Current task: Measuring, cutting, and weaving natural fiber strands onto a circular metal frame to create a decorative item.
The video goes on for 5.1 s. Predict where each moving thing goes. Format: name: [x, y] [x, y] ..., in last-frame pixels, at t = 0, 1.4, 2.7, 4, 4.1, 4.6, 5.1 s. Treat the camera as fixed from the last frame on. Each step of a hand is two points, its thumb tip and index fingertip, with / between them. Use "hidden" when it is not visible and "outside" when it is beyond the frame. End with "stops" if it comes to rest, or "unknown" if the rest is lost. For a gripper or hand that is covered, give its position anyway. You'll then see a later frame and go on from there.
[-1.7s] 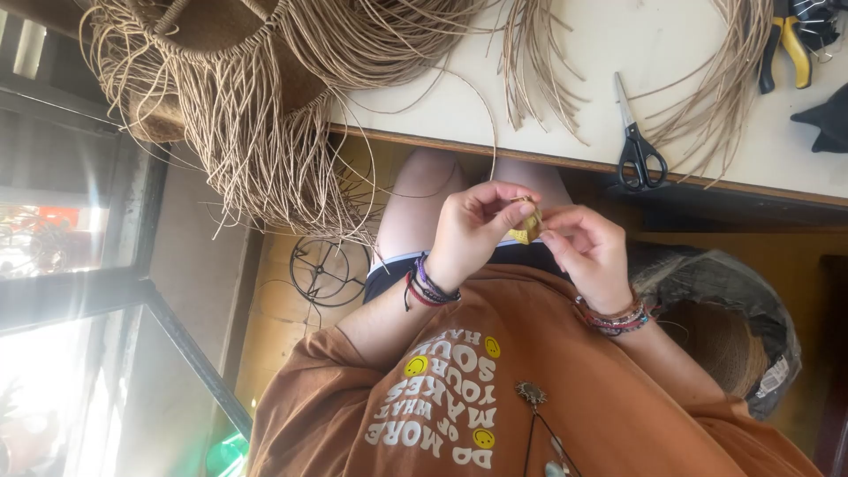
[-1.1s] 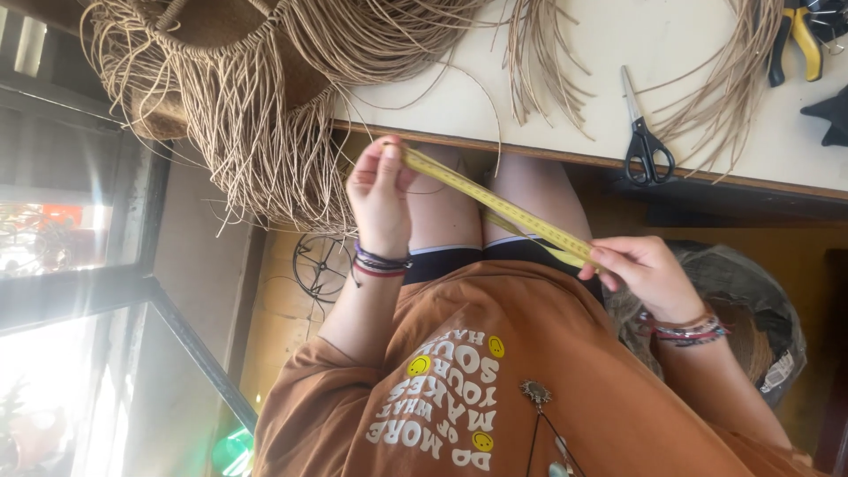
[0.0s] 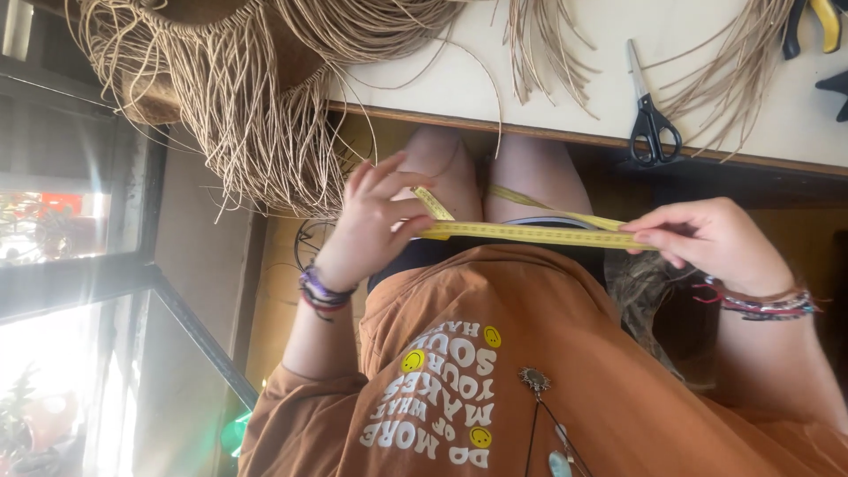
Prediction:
yellow measuring tape: [527, 233] [525, 245] [528, 222] [537, 226] [530, 219] [513, 177] [513, 177]
black-handled scissors: [647, 113] [647, 113] [647, 113] [650, 128] [654, 159] [568, 234] [562, 238]
small bunch of tan fiber strands: [527, 229] [520, 245] [568, 243] [539, 205] [534, 200] [544, 206] [537, 224]
left hand: [433, 220]/[427, 220] [414, 232]/[408, 237] [557, 244]/[549, 246] [530, 209]/[532, 222] [523, 205]/[530, 220] [535, 210]/[549, 225] [537, 230]/[527, 256]
right hand: [644, 237]/[624, 228] [638, 257]/[628, 255] [580, 244]/[574, 241] [642, 167]/[659, 135] [639, 209]/[656, 166] [555, 288]/[553, 241] [550, 281]/[548, 263]

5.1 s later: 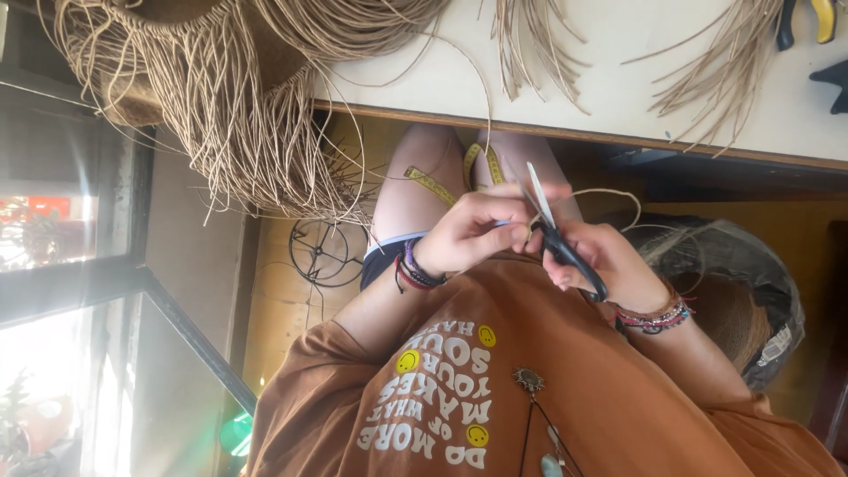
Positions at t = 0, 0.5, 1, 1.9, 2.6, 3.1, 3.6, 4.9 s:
black-handled scissors: [553, 236] [613, 107] [607, 87] stops
small bunch of tan fiber strands: [527, 223] [527, 212] [530, 220] [537, 183] [494, 193] [540, 227] [528, 214] [552, 223]
left hand: [527, 229]/[517, 255] [523, 219]/[511, 244] [531, 227]/[521, 251] [539, 185]/[539, 177] [405, 137]/[418, 137] [554, 238]/[529, 215] [424, 203]/[431, 209] [558, 246]/[559, 196]
right hand: [541, 278]/[540, 259] [604, 153]/[633, 105] [597, 151]/[567, 154] [535, 203]/[517, 199] [571, 225]/[557, 237] [558, 233]/[556, 242] [638, 226]/[631, 232] [560, 229]/[560, 235]

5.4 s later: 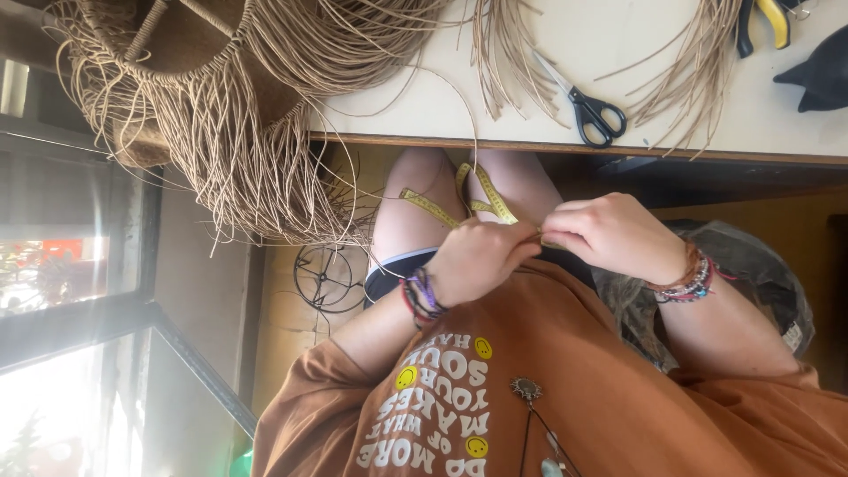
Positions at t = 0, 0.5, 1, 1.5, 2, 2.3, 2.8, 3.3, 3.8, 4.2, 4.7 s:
black-handled scissors: [582, 103] [581, 101] [632, 180] [547, 228] [545, 234] [584, 132] [583, 95] stops
small bunch of tan fiber strands: [541, 233] [503, 197] [475, 191] [510, 217] [522, 240] [506, 225] [508, 238] [511, 175] [519, 174] [475, 192] [537, 245]
left hand: [536, 246]/[528, 239] [502, 201]/[501, 218] [476, 195]/[481, 212] [504, 218]/[503, 230] [514, 249]/[516, 270] [498, 234]/[503, 250] [499, 247]/[502, 263] [501, 174]/[526, 171] [513, 177]/[532, 180] [403, 141]/[430, 143] [542, 258]/[543, 182]
right hand: [548, 234]/[552, 242] [597, 136]/[605, 97] [608, 229]/[595, 189] [542, 275]/[527, 237] [551, 272]/[534, 258] [571, 177]/[584, 126] [566, 137]/[553, 127] [527, 207]/[503, 212] [515, 204]/[494, 204] [522, 218]/[518, 232] [543, 242]/[536, 248]

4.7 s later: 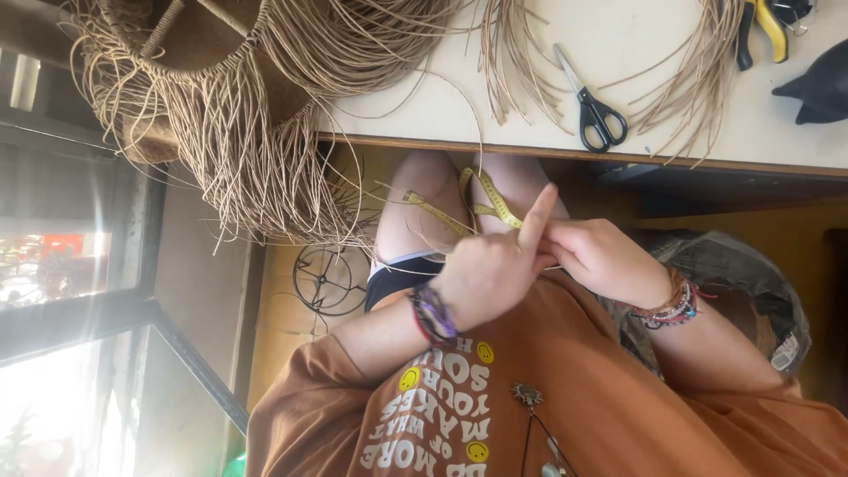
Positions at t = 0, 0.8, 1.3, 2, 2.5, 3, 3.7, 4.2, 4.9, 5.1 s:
black-handled scissors: [590, 103] [590, 103] [590, 103] [590, 103] [586, 104] [595, 222] [558, 227] [570, 208] [590, 106] [590, 106]
small bunch of tan fiber strands: [541, 249] [518, 253] [518, 231] [546, 233] [511, 201] [490, 184] [526, 226] [517, 224] [518, 229] [506, 181]
left hand: [545, 262]/[548, 186] [521, 300]/[506, 204] [424, 242]/[452, 235] [552, 243]/[540, 242] [506, 207]/[503, 227] [484, 192]/[490, 212] [526, 231]/[529, 244] [515, 235]/[523, 249] [512, 241]/[519, 259] [509, 192]/[525, 190]
right hand: [546, 246]/[539, 252] [559, 252]/[568, 257] [617, 237]/[616, 237] [558, 232]/[546, 234] [593, 129]/[608, 111] [606, 269]/[582, 236] [547, 263]/[545, 249] [557, 242]/[560, 230] [560, 197]/[545, 221] [553, 205]/[537, 210]

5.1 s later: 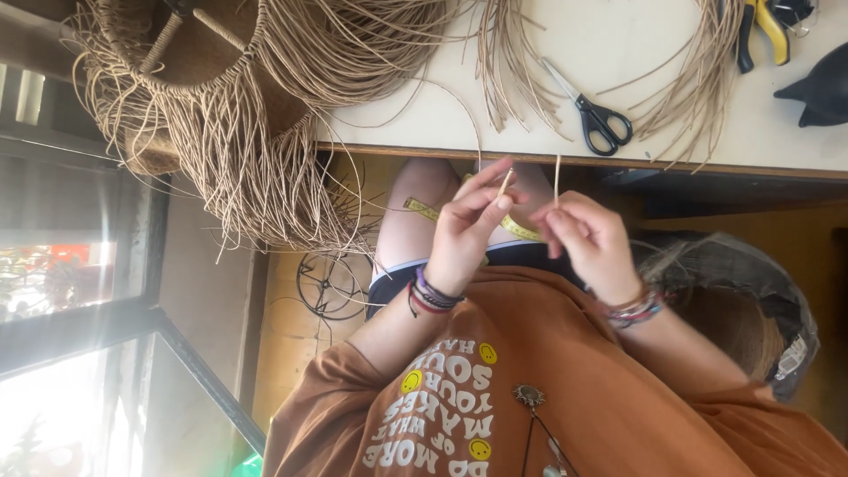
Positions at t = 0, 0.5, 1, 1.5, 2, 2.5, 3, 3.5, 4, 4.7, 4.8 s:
small bunch of tan fiber strands: [504, 189] [527, 198] [527, 206] [525, 213] [516, 223] [521, 235] [533, 267] [516, 264] [525, 237] [553, 229] [545, 223]
left hand: [507, 200]/[523, 198] [534, 208]/[552, 199] [528, 196]/[543, 195] [529, 201]/[540, 193] [509, 187]/[521, 189] [424, 179]/[325, 157] [465, 273]/[480, 269] [521, 313]/[507, 210] [425, 246]/[437, 244] [559, 233]/[570, 241] [539, 225]/[539, 250]
right hand: [552, 212]/[535, 217] [526, 222]/[509, 225] [532, 219]/[518, 241] [530, 225]/[521, 253] [527, 229]/[520, 254] [576, 240]/[569, 260] [596, 270]/[598, 273] [554, 265]/[571, 266] [620, 246]/[635, 253] [571, 231]/[562, 235] [582, 202]/[582, 201]

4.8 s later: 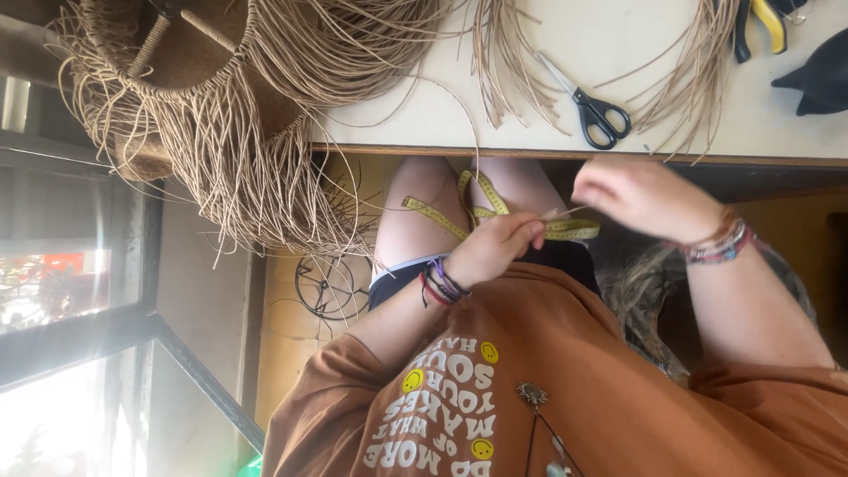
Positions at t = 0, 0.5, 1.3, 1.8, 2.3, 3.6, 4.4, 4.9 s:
black-handled scissors: [587, 105] [591, 101] [556, 230] [554, 239] [545, 220] [581, 112] stops
small bunch of tan fiber strands: [543, 220] [515, 206] [527, 217] [529, 229] [518, 209] [499, 180] [496, 207] [511, 242]
left hand: [537, 222]/[537, 247] [512, 211]/[510, 234] [523, 226]/[519, 230] [526, 233]/[529, 265] [517, 215]/[523, 242] [501, 181]/[531, 184] [467, 164]/[492, 181] [471, 234]/[422, 184]
right hand: [579, 197]/[580, 197] [599, 121]/[625, 118] [549, 278]/[539, 234] [563, 268]/[545, 266] [543, 244]/[550, 250] [533, 215]/[523, 212] [526, 223]/[516, 250] [566, 242]/[540, 231]

